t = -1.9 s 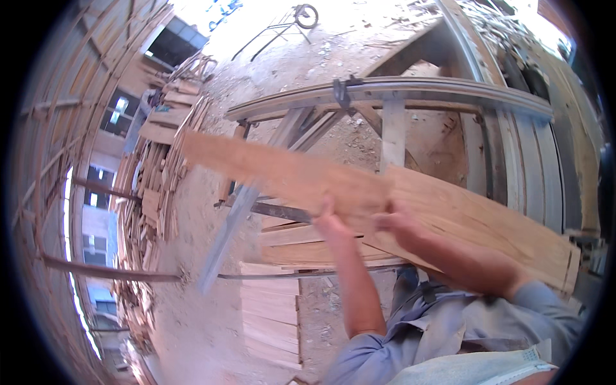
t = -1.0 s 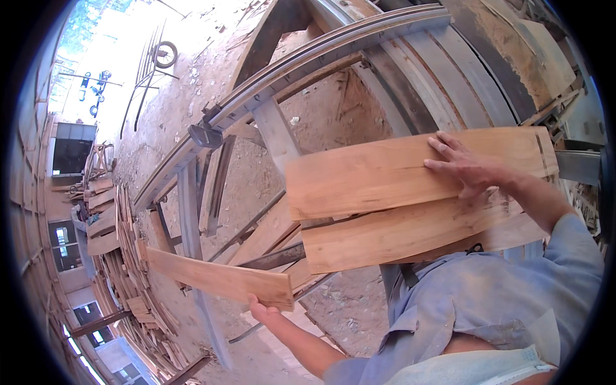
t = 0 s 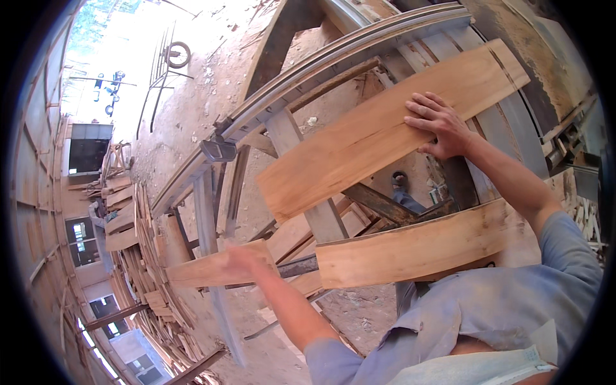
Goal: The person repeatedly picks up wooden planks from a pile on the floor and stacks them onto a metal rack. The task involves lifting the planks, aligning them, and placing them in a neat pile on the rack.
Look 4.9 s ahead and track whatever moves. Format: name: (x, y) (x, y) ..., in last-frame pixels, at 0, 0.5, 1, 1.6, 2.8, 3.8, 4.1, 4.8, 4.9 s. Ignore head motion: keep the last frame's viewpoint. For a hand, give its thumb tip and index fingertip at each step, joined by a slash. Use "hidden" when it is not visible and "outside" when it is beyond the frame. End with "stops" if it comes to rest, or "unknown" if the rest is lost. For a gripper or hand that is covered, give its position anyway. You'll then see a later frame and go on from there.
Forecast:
wide wooden plank with dark stripes: (395, 125) (371, 102) (365, 102) (393, 76) (374, 49) (353, 83) (360, 86) (381, 99) (337, 76)
sliding metal saw carriage with fence: (279, 94) (279, 94) (279, 94) (296, 85) (312, 37) (266, 88) (270, 85) (276, 100) (276, 100)
left hand: (228, 241)/(222, 250) (211, 159)/(208, 164) (196, 151)/(192, 154) (252, 132)/(219, 131) (314, 59)/(288, 34) (343, 65)/(313, 41) (354, 87)/(323, 87) (351, 140)/(335, 131) (307, 121)/(277, 110)
right hand: (423, 147)/(408, 119) (393, 127)/(377, 100) (393, 125)/(378, 99) (379, 109)/(373, 91) (383, 47)/(383, 35) (416, 59)/(412, 47) (420, 60)/(417, 47) (386, 81)/(371, 48) (385, 49)/(367, 12)

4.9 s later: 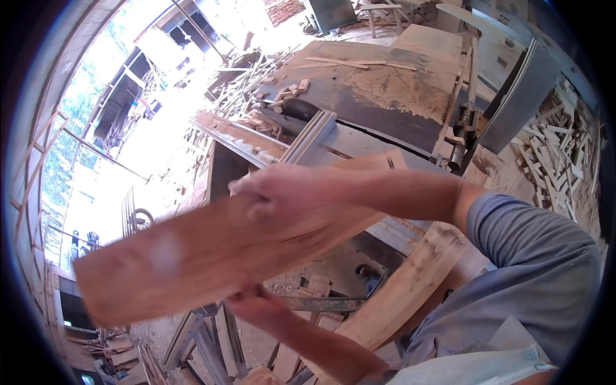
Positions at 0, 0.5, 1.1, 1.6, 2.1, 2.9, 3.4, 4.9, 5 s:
wide wooden plank with dark stripes: (241, 241) (275, 184) (298, 226) (297, 221) (302, 204) (285, 191) (282, 187) (282, 267) (277, 281)
sliding metal saw carriage with fence: (216, 264) (216, 264) (216, 264) (216, 264) (247, 208) (236, 187) (232, 189) (227, 257) (227, 257)
left hand: (235, 271)/(222, 267) (330, 219)/(291, 201) (282, 269)/(276, 247) (275, 274)/(271, 253) (281, 262)/(264, 243) (244, 220)/(220, 204) (244, 217)/(220, 203) (286, 285)/(280, 284) (275, 308)/(269, 307)
right hand: (259, 212)/(244, 190) (302, 124)/(296, 122) (317, 220)/(317, 217) (325, 219)/(324, 217) (315, 181)/(316, 178) (293, 172)/(291, 165) (291, 168)/(289, 164) (390, 134)/(390, 135) (388, 148)/(384, 150)

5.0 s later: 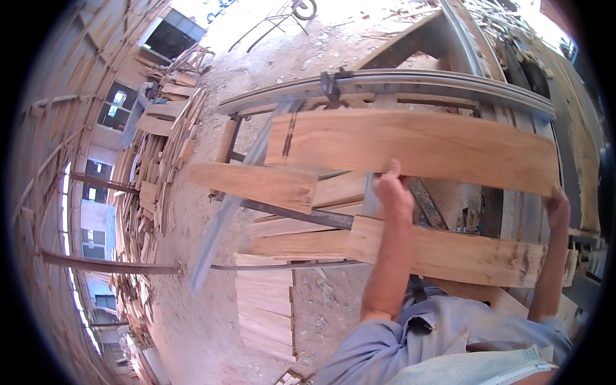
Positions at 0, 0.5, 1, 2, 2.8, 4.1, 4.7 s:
wide wooden plank with dark stripes: (414, 144) (285, 174) (263, 179) stops
wooden plank with knot hole: (462, 258) (462, 258) (455, 266) (476, 194) (450, 149) (466, 129) (460, 103)
sliding metal saw carriage with fence: (385, 84) (385, 84) (385, 84) (385, 84) (385, 84) (431, 85) (430, 65)
left hand: (391, 159)/(384, 153) (290, 198)/(280, 200) (350, 244)/(350, 235) (376, 166)/(367, 156) (327, 100)/(315, 100) (411, 101)/(400, 70) (408, 80)/(398, 53)
right hand: (554, 186)/(550, 183) (370, 210)/(368, 204) (470, 284)/(473, 251) (516, 227)/(517, 187) (481, 168)/(478, 149) (490, 126)/(492, 119) (482, 101)/(484, 97)

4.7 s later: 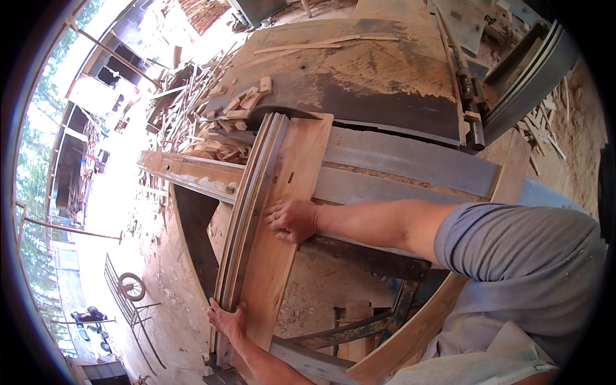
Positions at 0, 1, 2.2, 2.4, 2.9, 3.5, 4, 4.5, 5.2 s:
wooden plank with knot hole: (274, 245) (281, 262) (196, 317) (258, 363) (318, 284) (305, 281) (303, 258) (285, 240) (275, 241)
sliding metal saw carriage with fence: (229, 279) (234, 303) (253, 347) (253, 347) (253, 347) (253, 347) (252, 304) (231, 280) (229, 276)
left hand: (243, 306)/(210, 300) (253, 309)/(219, 305) outside (343, 365)/outside (319, 315)/(306, 301) (305, 318)/(296, 303) (297, 309)/(259, 304) (260, 296)/(220, 287) (251, 290)/(215, 281)
right hand: (280, 237)/(276, 230) (297, 238)/(285, 231) (229, 382)/(165, 320) (94, 338)/(97, 228) (331, 260)/(326, 248) (332, 232)/(326, 227) (307, 217)/(308, 217) (278, 212)/(281, 210) (273, 208)/(274, 206)

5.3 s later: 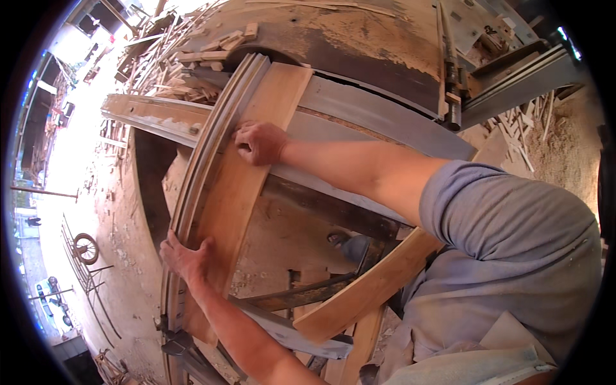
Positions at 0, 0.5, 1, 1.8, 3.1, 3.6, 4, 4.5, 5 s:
wooden plank with knot hole: (239, 188) (263, 194) (266, 208) (271, 212) outside stops
narrow wooden plank: (385, 279) (385, 279) (385, 279) (385, 279) (385, 279) (385, 279) (385, 279) (427, 249) (324, 235)
sliding metal saw carriage with fence: (188, 221) (212, 230) (210, 290) stops
left hand: (207, 243)/(168, 231) (267, 245)/(227, 238) (445, 232)/(451, 210) (270, 252)/(270, 240) outside outside outside (373, 337)/(352, 343) (294, 350)/(268, 362)
right hand: (242, 149)/(244, 148) (274, 161)/(273, 157) (286, 166)/(288, 164) (306, 164)/(297, 164) (398, 382)/(386, 381) (475, 384)/(435, 384) (457, 340)/(429, 354) (461, 243)/(444, 241) (354, 242)/(333, 249)

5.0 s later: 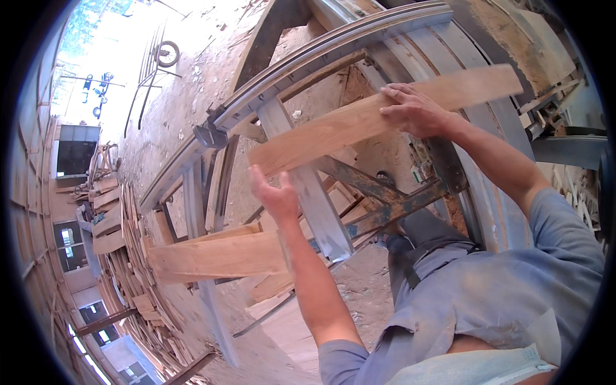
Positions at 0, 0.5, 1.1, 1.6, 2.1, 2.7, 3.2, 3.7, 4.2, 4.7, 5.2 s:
narrow wooden plank: (385, 114) (352, 92) (339, 52) (395, 37) (403, 39) (387, 21) (362, 3) (338, 10) (354, 49) (379, 69) hidden
sliding metal saw carriage with fence: (265, 85) (265, 85) (265, 85) (307, 63) (312, 62) (308, 43) (292, 35) (279, 48) (273, 74) (277, 92) (277, 92)
dark metal flip stop: (210, 136) (209, 140) (207, 139) (217, 115) stops
left hand: (282, 176)/(252, 168) (212, 146)/(207, 152) (210, 153)/(203, 159) (337, 108)/(327, 73) (314, 114)/(320, 81) unknown
right hand: (405, 126)/(387, 112) (387, 116)/(378, 105) (357, 90)/(349, 80) (393, 48)/(392, 24) (384, 51)/(382, 24) (370, 32)/(369, 12) (357, 20)/(355, 1) (367, 24)/(363, 5) (390, 42)/(386, 21) (400, 70)/(395, 49) outside

